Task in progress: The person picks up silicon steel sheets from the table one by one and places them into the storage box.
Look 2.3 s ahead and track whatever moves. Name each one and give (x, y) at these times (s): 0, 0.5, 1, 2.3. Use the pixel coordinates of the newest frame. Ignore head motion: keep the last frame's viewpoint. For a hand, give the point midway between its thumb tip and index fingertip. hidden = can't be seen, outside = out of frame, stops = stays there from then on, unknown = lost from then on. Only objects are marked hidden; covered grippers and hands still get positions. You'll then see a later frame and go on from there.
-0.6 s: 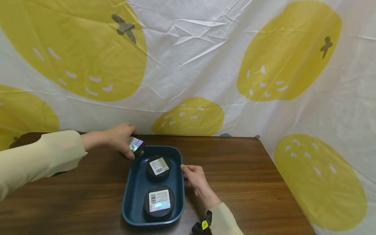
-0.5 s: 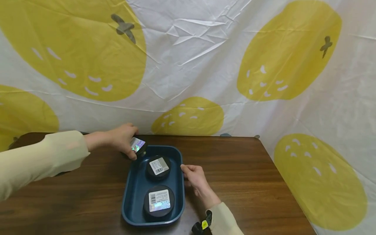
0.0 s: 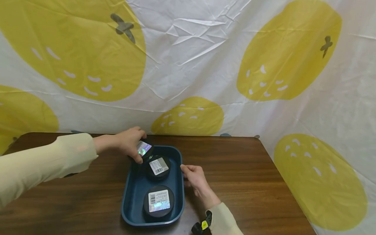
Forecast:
round black silicon steel disc with holographic label: (143, 150) (149, 153) (154, 157) (159, 161)
left hand: (145, 148) (150, 152) (154, 154) (160, 157)

